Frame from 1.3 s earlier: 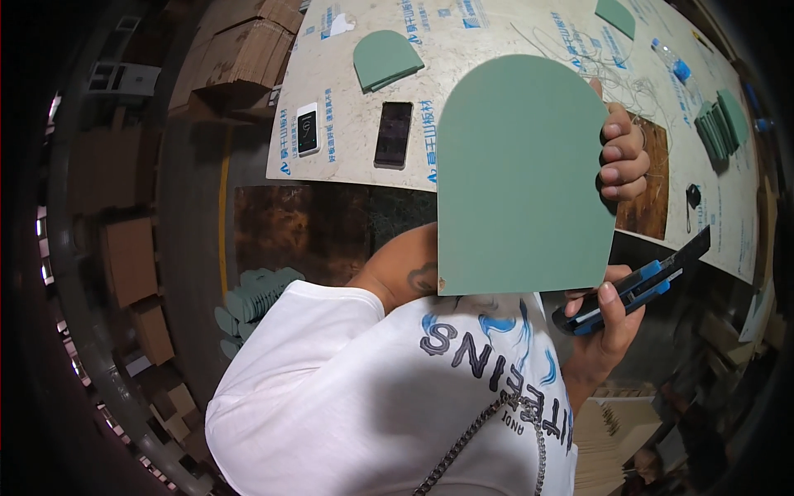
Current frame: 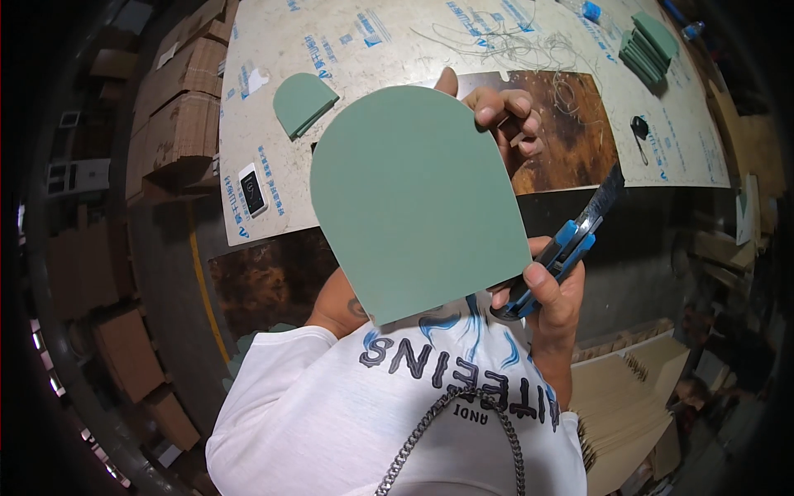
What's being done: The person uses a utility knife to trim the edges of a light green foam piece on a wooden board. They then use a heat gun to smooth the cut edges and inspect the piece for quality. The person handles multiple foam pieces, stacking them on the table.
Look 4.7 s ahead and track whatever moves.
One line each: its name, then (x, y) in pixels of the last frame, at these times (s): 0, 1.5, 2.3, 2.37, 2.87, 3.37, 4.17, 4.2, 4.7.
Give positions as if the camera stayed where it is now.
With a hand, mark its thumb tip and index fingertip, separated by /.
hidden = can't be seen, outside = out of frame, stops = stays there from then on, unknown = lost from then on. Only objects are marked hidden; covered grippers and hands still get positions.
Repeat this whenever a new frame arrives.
green arch-shaped piece: (416, 205) (502, 157) (492, 166) (496, 163) (538, 147) (534, 75) outside stops
blue and black utility knife: (561, 252) (591, 220) (597, 246) (596, 244) (634, 212) (588, 87) (527, 44) (523, 51) (508, 67)
left hand: (452, 73)/(477, 129) (431, 103)/(462, 114) (394, 89)/(443, 96) (398, 91)/(444, 100) (461, 105)/(483, 125) (444, 97)/(462, 103) (463, 334)/(476, 334) (464, 334)/(476, 333) (476, 339)/(484, 338)
right hand: (537, 270)/(510, 251) (580, 207)/(565, 191) (591, 240)/(574, 209) (588, 239)/(573, 209) (598, 212)/(596, 191) (574, 80)/(565, 80) (506, 33)/(499, 31) (507, 41)/(499, 40) (494, 61)/(484, 63)

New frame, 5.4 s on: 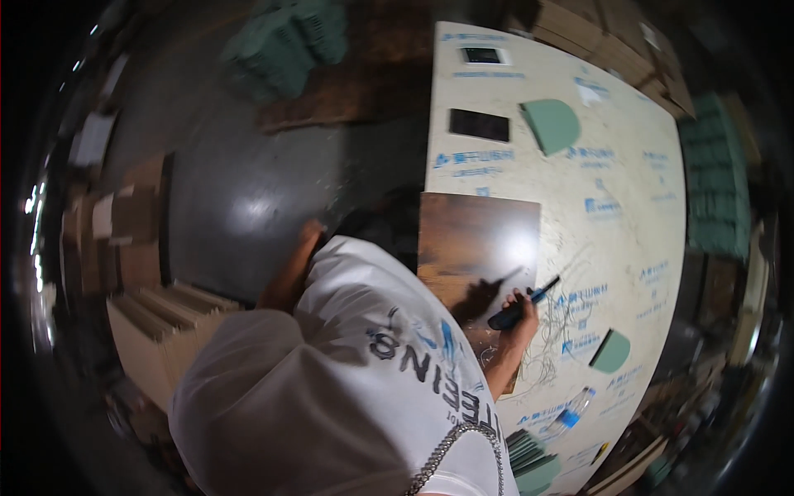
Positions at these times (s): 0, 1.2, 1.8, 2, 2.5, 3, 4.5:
blue and black utility knife: (521, 306) (495, 321) stops
left hand: (334, 229)/(331, 230) (482, 279)/(483, 276) (460, 314)/(457, 307) (462, 317)/(462, 310) (459, 316)/(457, 308) (473, 304)/(472, 294) (430, 418)/(434, 419)
right hand: (534, 304)/(534, 297) (399, 354)/(400, 365) (312, 283)/(314, 280) (303, 246)/(302, 242) (312, 283)/(315, 280) (306, 264)/(308, 259) (335, 367)/(336, 365)

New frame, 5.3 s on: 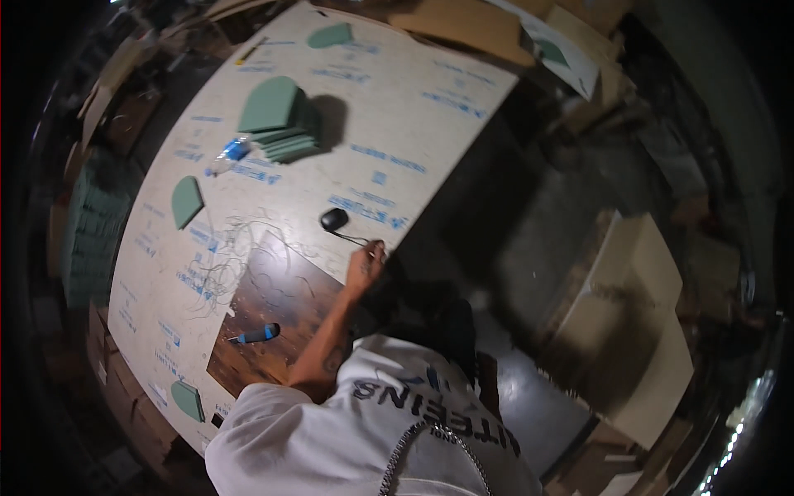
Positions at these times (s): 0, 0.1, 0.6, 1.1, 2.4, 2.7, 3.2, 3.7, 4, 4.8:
stack of green arch-shaped pieces: (279, 119) (279, 119) (279, 119) (279, 119) (301, 127) (328, 127) (449, 84) (551, 62) (565, 44) outside
left hand: (381, 245)/(380, 244) (387, 240)/(385, 242) (453, 246)/(444, 250) (416, 236)/(414, 245) (286, 154)/(296, 152) (317, 154)/(326, 152) (420, 116)/(426, 117) (520, 81)/(527, 87) (540, 62)/(540, 70) outside/(464, 2)
right hand: (475, 352)/(474, 350) (476, 351)/(473, 350) (534, 320)/(527, 320) (523, 277)/(523, 283) (334, 109)/(336, 125) (369, 111)/(366, 126) (486, 79)/(469, 88) (582, 77)/(564, 84) (590, 60)/(581, 61) outside

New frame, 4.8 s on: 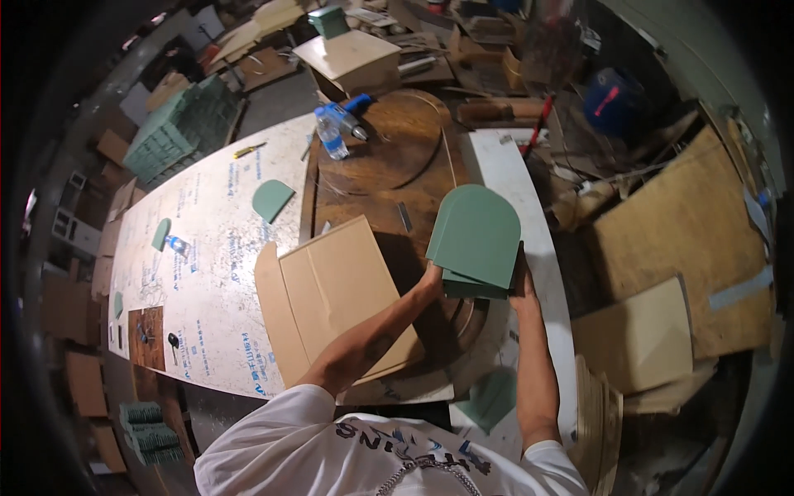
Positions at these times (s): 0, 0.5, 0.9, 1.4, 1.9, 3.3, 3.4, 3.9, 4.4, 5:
brown cardboard box: (337, 304) (337, 304) (337, 304) (337, 304) (337, 304) (337, 304) (344, 313) (354, 304) (282, 281) (245, 279)
left hand: (443, 243)/(455, 245) (435, 259)/(441, 257) (411, 283)/(424, 281) (308, 353)/(326, 357) (397, 438)/(407, 436) (277, 352)/(295, 348) (293, 351)/(310, 347) (310, 349)/(331, 346) (239, 317)/(251, 311) (250, 313)/(241, 308)
right hand: (521, 247)/(502, 245) (510, 237)/(497, 240) (529, 320)/(527, 316) (445, 452)/(447, 445) (387, 483)/(390, 484) (434, 399)/(432, 399) (448, 367)/(450, 363) (420, 321)/(420, 317) (335, 321)/(346, 301) (382, 346)/(385, 338)

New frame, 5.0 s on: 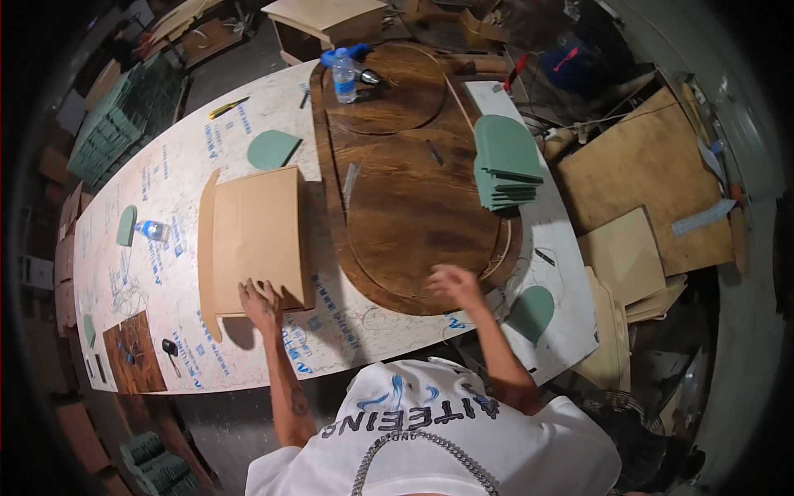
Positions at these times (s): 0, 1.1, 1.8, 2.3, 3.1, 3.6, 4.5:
stack of green arch-shaped pieces: (507, 161) (484, 162) (439, 176) stops
blue heat gun: (351, 63) (351, 63) (351, 63) (351, 63) (359, 65) (563, 91) (529, 248)
left hand: (267, 283)/(252, 280) (448, 168)/(457, 170) (404, 199)/(408, 200) (394, 208)/(375, 194) (397, 213)/(377, 199) (392, 211)/(373, 193) (520, 282)/(512, 232)
right hand: (439, 275)/(434, 268) (515, 154)/(495, 162) (472, 172)/(459, 169) (382, 73)/(386, 79) (352, 70)/(362, 50) (562, 95)/(568, 94) (507, 287)/(530, 261)

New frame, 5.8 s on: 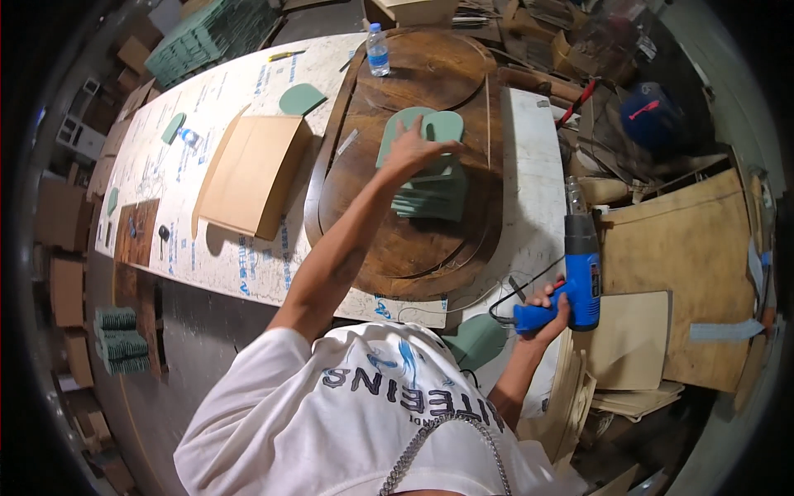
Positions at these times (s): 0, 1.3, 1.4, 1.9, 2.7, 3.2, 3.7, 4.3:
blue heat gun: (579, 273) (566, 251) (564, 243) (576, 224) (604, 219) (601, 266) (615, 299) (642, 335)
green arch-shaped piece: (409, 138) (465, 245) (459, 245) (464, 236) (466, 233) (331, 166) (359, 211) (371, 219)
right hand: (563, 298)/(561, 278) (523, 266)/(546, 240) (520, 268)/(547, 241) (526, 257)/(548, 227) (569, 250)/(556, 225) (567, 264)/(564, 251) (586, 311)/(604, 289) (612, 355)/(618, 320)

